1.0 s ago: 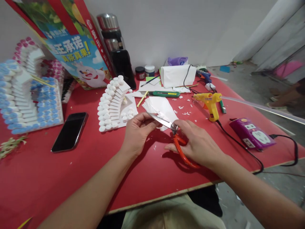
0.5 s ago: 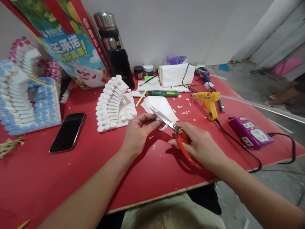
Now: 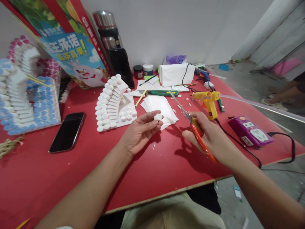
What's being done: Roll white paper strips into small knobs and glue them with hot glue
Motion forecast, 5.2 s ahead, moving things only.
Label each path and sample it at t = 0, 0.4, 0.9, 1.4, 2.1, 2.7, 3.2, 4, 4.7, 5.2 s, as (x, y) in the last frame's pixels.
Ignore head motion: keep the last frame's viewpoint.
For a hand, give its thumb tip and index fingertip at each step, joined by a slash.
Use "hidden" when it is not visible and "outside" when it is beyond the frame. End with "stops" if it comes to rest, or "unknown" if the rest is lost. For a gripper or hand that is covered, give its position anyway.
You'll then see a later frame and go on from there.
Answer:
scissors with red and yellow handles: (192, 121) (181, 126) (178, 129) (178, 131) (180, 131) (182, 128) (181, 129) (181, 131) stops
small white paper knob: (159, 117) (158, 118) (160, 121) (160, 123) (162, 123) (162, 121) (161, 125) stops
left hand: (159, 123)/(159, 113) (157, 120)/(156, 116) (160, 123)/(159, 119) (162, 124)/(160, 123) (164, 122)/(163, 123) (163, 123)/(164, 123) (163, 126)/(165, 126) (164, 123)/(164, 120) (160, 125)/(164, 123) (161, 124)/(162, 124)
right hand: (182, 133)/(189, 124) (171, 148)/(178, 125) (169, 146)/(176, 128) (173, 142)/(177, 126) (175, 143)/(179, 126) (174, 146)/(180, 125) (174, 143)/(180, 125) (177, 142)/(181, 127) (173, 142)/(178, 124) (177, 141)/(181, 128)

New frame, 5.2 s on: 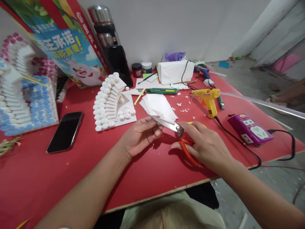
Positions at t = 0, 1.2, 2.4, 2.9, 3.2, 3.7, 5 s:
scissors with red and yellow handles: (180, 130) (185, 134) (181, 134) (180, 133) (179, 133) (184, 131) (192, 111)
small white paper knob: (160, 123) (162, 124) (162, 126) (161, 127) (161, 127) (163, 125) (152, 115)
left hand: (160, 123)/(161, 123) (163, 123)/(161, 129) (163, 123)/(163, 130) (160, 123)/(163, 128) (160, 123)/(164, 129) (163, 123)/(164, 130) (152, 117)/(152, 115)
right hand: (176, 140)/(180, 126) (180, 148)/(183, 131) (175, 146)/(179, 129) (176, 144)/(180, 129) (177, 144)/(179, 129) (180, 140)/(183, 128) (153, 120)/(154, 120)

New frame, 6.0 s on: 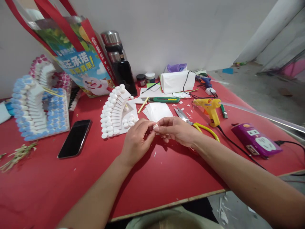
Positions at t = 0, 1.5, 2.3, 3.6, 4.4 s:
small white paper knob: (155, 127) (131, 125) (128, 129) hidden hidden
left hand: (154, 130)/(157, 126) (132, 126)/(134, 122) (132, 127)/(133, 126) (146, 121)/(150, 120) (150, 122)/(153, 114)
right hand: (154, 130)/(158, 130) (160, 121)/(158, 121) (189, 117)/(194, 136) (163, 131)/(166, 129) (162, 130)/(164, 129)

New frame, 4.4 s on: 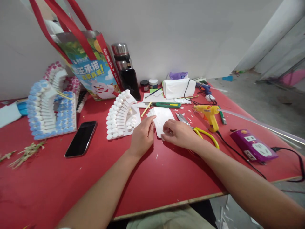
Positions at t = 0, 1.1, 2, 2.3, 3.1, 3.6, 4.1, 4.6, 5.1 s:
white paper sheet: (163, 119) (163, 119) (165, 119) (164, 119) (173, 129) (168, 141) (169, 137) stops
left hand: (153, 125)/(157, 118) (154, 125)/(156, 118) (157, 126)/(161, 121) (157, 127)/(162, 122) (154, 122)/(147, 110) (158, 127)/(156, 118) (156, 126)/(154, 121) (156, 126)/(154, 121) (154, 126)/(155, 124)
right hand: (164, 134)/(166, 132) (163, 133)/(165, 132) (165, 129)/(167, 132) (164, 129)/(166, 131) (182, 117)/(184, 119) (165, 122)/(165, 128) (163, 131)/(164, 127) (165, 131)/(161, 123) (167, 123)/(161, 118)

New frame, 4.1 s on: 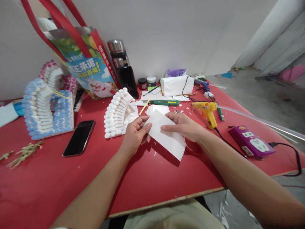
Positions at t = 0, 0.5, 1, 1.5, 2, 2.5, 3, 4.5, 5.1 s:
white paper sheet: (165, 134) (167, 135) (166, 135) (169, 137) (168, 137) (170, 135) (171, 137) (171, 135) (180, 143)
left hand: (153, 124)/(152, 119) (153, 124)/(152, 119) (151, 124)/(153, 122) (147, 123)/(155, 121) (156, 128)/(158, 127) (151, 126)/(158, 125) (157, 129)/(160, 125) (155, 130)/(157, 130) (158, 131)/(158, 133)
right hand: (161, 128)/(162, 125) (162, 129)/(158, 121) (164, 121)/(158, 116) (168, 122)/(162, 124) (164, 126)/(159, 122) (170, 126)/(165, 124) (165, 128)/(161, 125) (163, 142)/(159, 138) (156, 134)/(164, 139)

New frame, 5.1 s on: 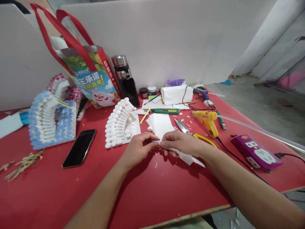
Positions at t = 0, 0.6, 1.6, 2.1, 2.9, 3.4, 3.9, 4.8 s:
white paper sheet: (182, 155) (187, 156) (176, 150) (176, 150) (181, 157) (173, 151) (178, 161) (168, 165)
left hand: (160, 141)/(159, 143) (159, 145)/(163, 145) (160, 144)/(155, 152) (162, 145)/(160, 155) (156, 136)/(159, 147) (158, 140)/(157, 148) (160, 142)/(157, 150) (154, 144)/(156, 146)
right hand: (157, 145)/(166, 149) (163, 141)/(166, 146) (162, 144)/(161, 146) (164, 145)/(165, 148) (163, 140)/(165, 142) (162, 142)/(161, 143) (162, 142)/(165, 144) (159, 141)/(164, 143)

